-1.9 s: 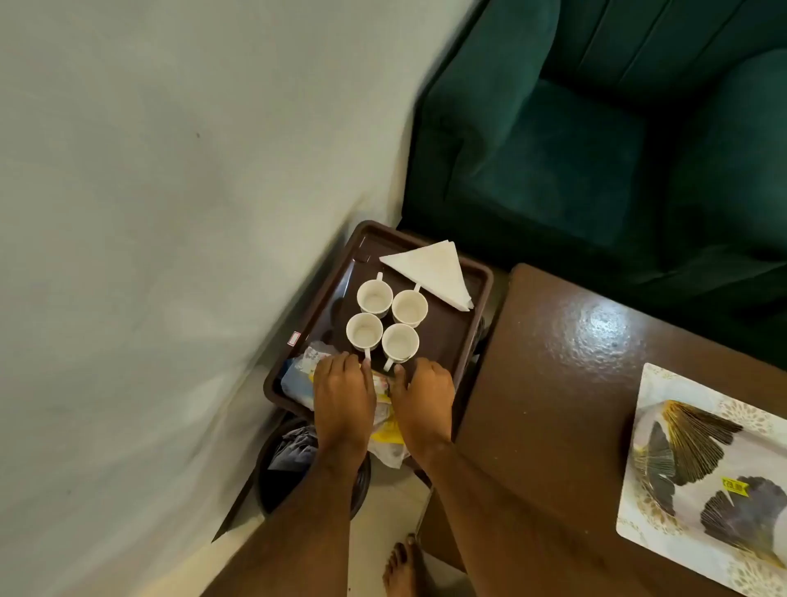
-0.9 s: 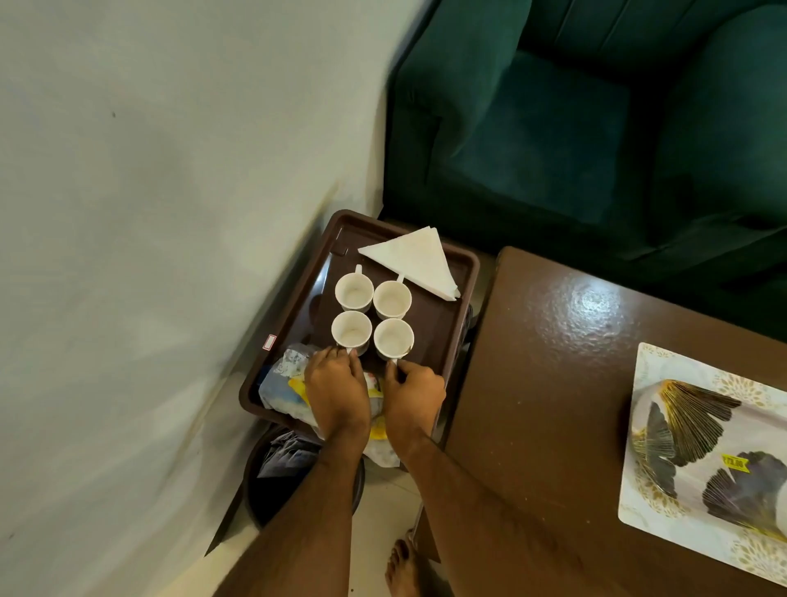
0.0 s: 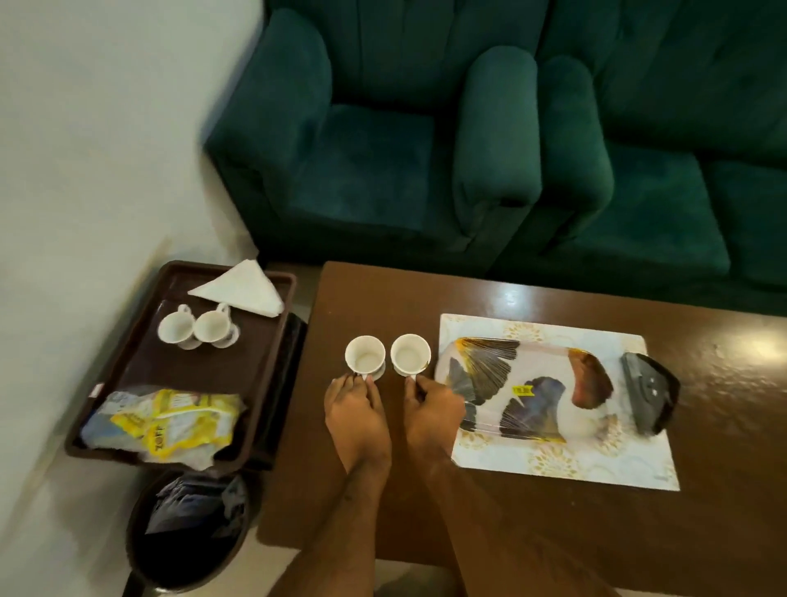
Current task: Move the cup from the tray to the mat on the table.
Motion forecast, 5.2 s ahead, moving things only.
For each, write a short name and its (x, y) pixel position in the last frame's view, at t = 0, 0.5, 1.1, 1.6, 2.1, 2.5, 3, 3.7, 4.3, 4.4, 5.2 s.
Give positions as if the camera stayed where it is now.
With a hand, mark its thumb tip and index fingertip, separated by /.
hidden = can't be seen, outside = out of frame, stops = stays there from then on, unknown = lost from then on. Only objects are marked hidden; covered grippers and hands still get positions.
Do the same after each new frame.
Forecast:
white cup: (365, 356) (510, 393) (516, 405) stops
white cup: (411, 354) (554, 400) (556, 410) stops
white cup: (177, 329) (177, 329) (177, 329) (177, 329) (177, 329) (177, 329) (177, 329) (177, 329) (180, 333) (181, 332) (400, 325)
white cup: (214, 326) (214, 326) (214, 326) (214, 326) (214, 326) (214, 326) (214, 326) (223, 325) (224, 325) (225, 323) (443, 324)
left hand: (366, 386)/(369, 397) (515, 420)/(509, 427) (525, 432)/(517, 435) (525, 431)/(519, 438) (464, 412)/(453, 403) (304, 367)/(287, 346) (162, 335)/(167, 307) (161, 326)/(166, 325) (176, 346)/(179, 360) (179, 348)/(181, 364) (396, 345)/(397, 359)
right hand: (412, 375)/(409, 386) (556, 421)/(550, 434) (559, 431)/(553, 443) (558, 429)/(553, 438) (505, 419)/(524, 400) (344, 360)/(367, 331) (231, 330)/(228, 296) (237, 321)/(233, 311) (236, 338)/(238, 343) (237, 337)/(238, 339) (452, 341)/(452, 338)

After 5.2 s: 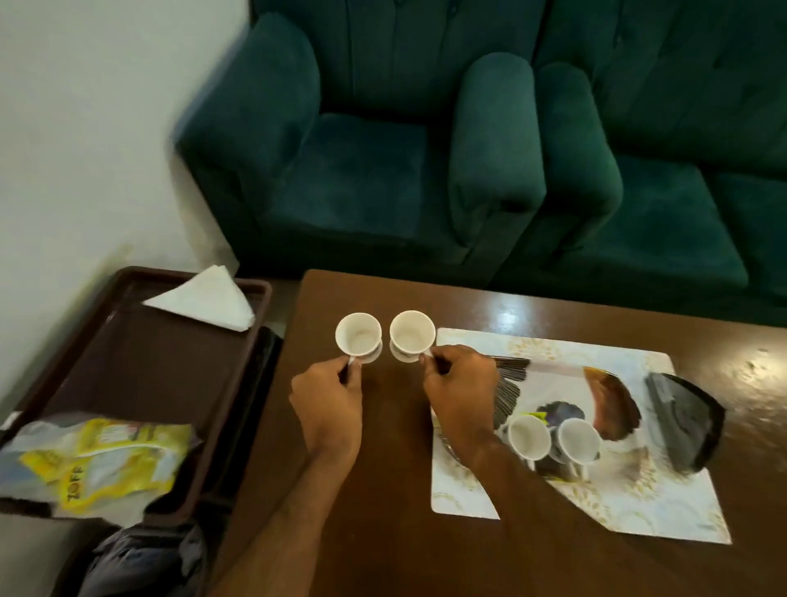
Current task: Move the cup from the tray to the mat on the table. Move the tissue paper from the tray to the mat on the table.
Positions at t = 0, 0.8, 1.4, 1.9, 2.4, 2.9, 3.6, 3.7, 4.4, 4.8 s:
white cup: (359, 336) (496, 378) (510, 381) (494, 384) stops
white cup: (412, 334) (533, 382) (538, 384) stops
folded white tissue paper: (207, 299) (207, 299) (207, 299) (207, 299) (207, 299) (207, 299) (207, 299) (207, 299) (188, 298) (195, 302)
left hand: (354, 361)/(355, 379) (479, 382)/(477, 390) (503, 368)/(500, 368) (494, 371)/(497, 363) (499, 369)/(500, 360) (484, 360)/(485, 347) (280, 360)/(267, 324) (233, 360)/(222, 327) (146, 313)/(134, 290) (164, 320)/(147, 290)
right hand: (423, 354)/(424, 351) (563, 393)/(558, 396) (569, 378)/(546, 368) (558, 366)/(533, 367) (550, 368)/(531, 367) (542, 357)/(524, 334) (305, 361)/(315, 313) (262, 361)/(272, 313) (173, 310)/(189, 284) (179, 321)/(185, 292)

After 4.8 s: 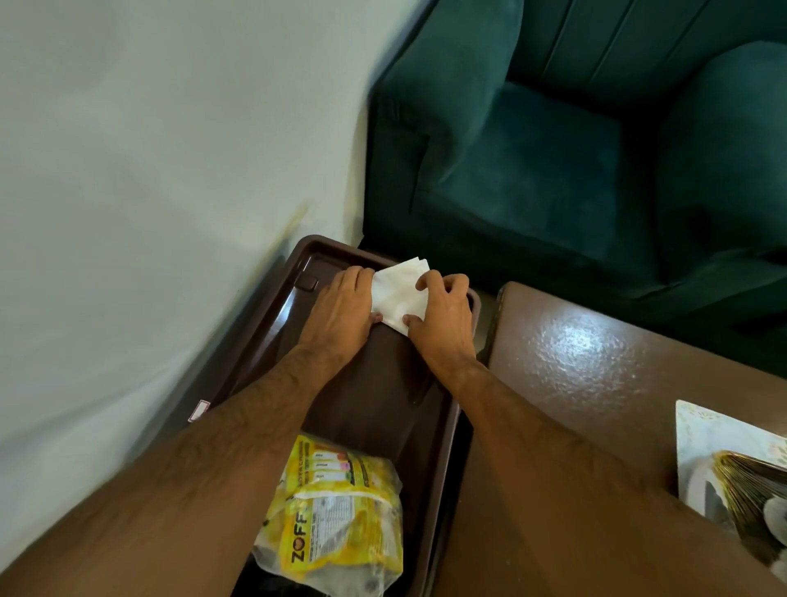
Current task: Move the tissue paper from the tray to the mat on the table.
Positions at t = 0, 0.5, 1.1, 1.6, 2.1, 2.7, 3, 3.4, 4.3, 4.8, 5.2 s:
folded white tissue paper: (398, 292) (380, 295) (376, 311) (458, 315) (765, 419) outside outside outside outside outside outside
left hand: (382, 313)/(368, 270) (363, 322)/(362, 252) (358, 318)/(357, 288) (427, 310)/(439, 297) (701, 415)/(756, 395) outside outside outside outside outside outside
right hand: (405, 321)/(419, 288) (402, 324)/(386, 303) (400, 344)/(380, 310) (496, 340)/(474, 308) (775, 467)/outside outside outside outside outside outside outside

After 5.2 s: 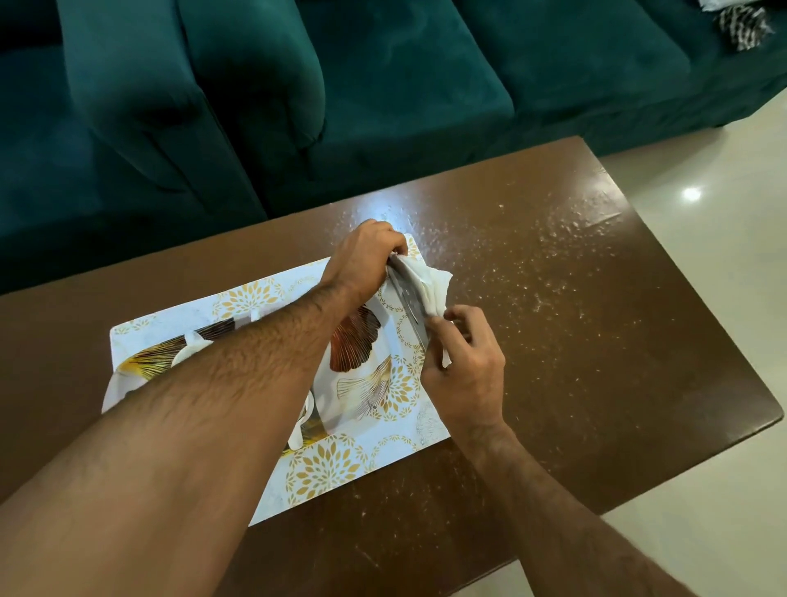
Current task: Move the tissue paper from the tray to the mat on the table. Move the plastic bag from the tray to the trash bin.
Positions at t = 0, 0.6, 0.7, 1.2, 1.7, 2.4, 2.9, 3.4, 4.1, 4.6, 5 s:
folded white tissue paper: (429, 284) (426, 285) (426, 285) (408, 285) (326, 347) hidden hidden hidden hidden hidden hidden
left hand: (384, 256)/(400, 252) (375, 278)/(407, 250) (375, 282)/(407, 257) (380, 277)/(388, 241) (23, 396)/outside outside outside outside outside outside outside
right hand: (443, 337)/(435, 319) (430, 317)/(438, 304) (429, 320)/(438, 302) (424, 305)/(434, 291) (97, 378)/(143, 304) outside outside outside outside outside outside

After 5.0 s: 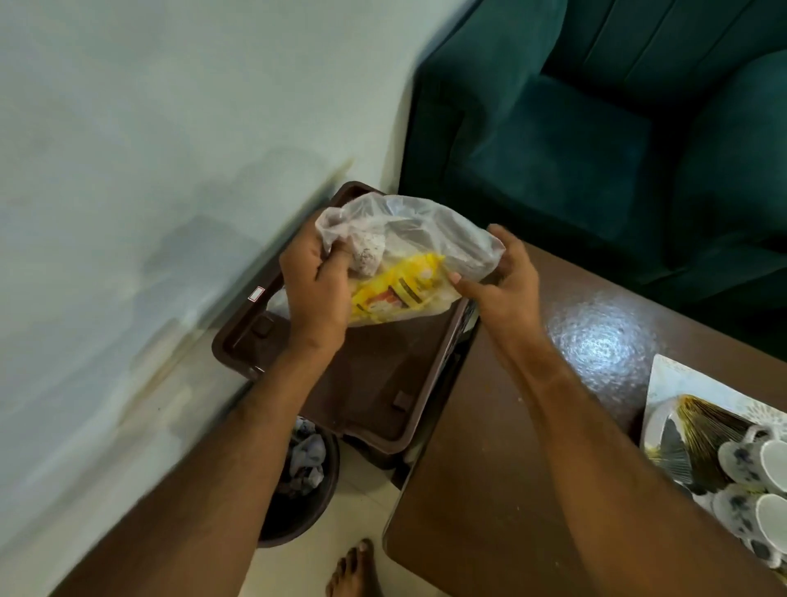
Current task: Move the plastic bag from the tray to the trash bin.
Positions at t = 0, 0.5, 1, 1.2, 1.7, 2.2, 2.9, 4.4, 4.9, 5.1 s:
clear plastic zip bag: (400, 259) (401, 239) (387, 230) (396, 258) (397, 283) (406, 317) (397, 313) (286, 393) (240, 453) (261, 476)
yellow Zoff snack packet: (396, 289) (382, 327) (371, 341) stops
left hand: (341, 235)/(346, 221) (341, 228)/(342, 236) (298, 198)/(285, 204) (289, 205)/(252, 204) (366, 276)/(335, 238) (383, 305)/(352, 310) (385, 315)/(387, 301) (268, 426)/(248, 413) (227, 491)/(219, 471) (243, 497)/(239, 477)
right hand: (447, 276)/(478, 239) (477, 196)/(478, 194) (471, 237)/(488, 232) (486, 237)/(517, 235) (440, 315)/(477, 255) (463, 305)/(475, 302) (457, 288)/(465, 273) (288, 408)/(289, 381) (237, 464)/(232, 449) (264, 471)/(260, 453)

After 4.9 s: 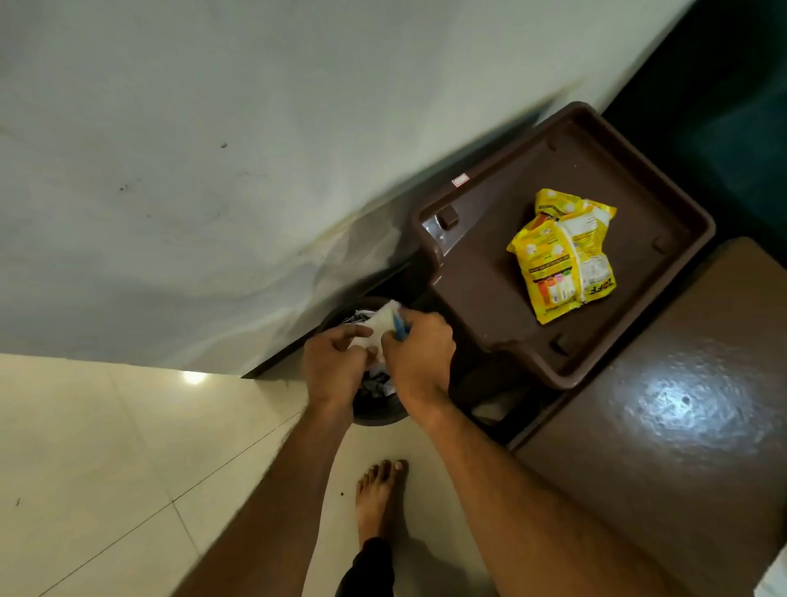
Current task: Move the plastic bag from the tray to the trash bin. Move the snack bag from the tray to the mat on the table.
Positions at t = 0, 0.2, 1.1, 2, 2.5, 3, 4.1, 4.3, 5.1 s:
clear plastic zip bag: (381, 327) (378, 357) (390, 359) hidden hidden hidden (472, 352) stops
yellow Zoff snack packet: (564, 262) (564, 262) (564, 262) (564, 262) (562, 263) (577, 271) (545, 274) (528, 263) (520, 281)
yellow Zoff snack packet: (574, 208) (574, 208) (574, 208) (574, 208) (574, 208) (574, 208) (574, 208) (574, 208) (617, 219)
left hand: (372, 353)/(374, 331) (368, 367)/(370, 348) (382, 368)/(379, 351) (526, 263)/(517, 228) (547, 246)/(528, 235) (536, 257)/(573, 243) (550, 230)/(545, 241) (531, 220)/(526, 238) (556, 203)/(543, 204)
right hand: (392, 332)/(390, 317) (395, 353)/(395, 336) (386, 365)/(394, 352) (562, 284)/(573, 244) (605, 256)/(618, 230) (594, 249)/(615, 255) (543, 269)/(565, 252) (566, 231)/(573, 246) (606, 221)/(645, 203)

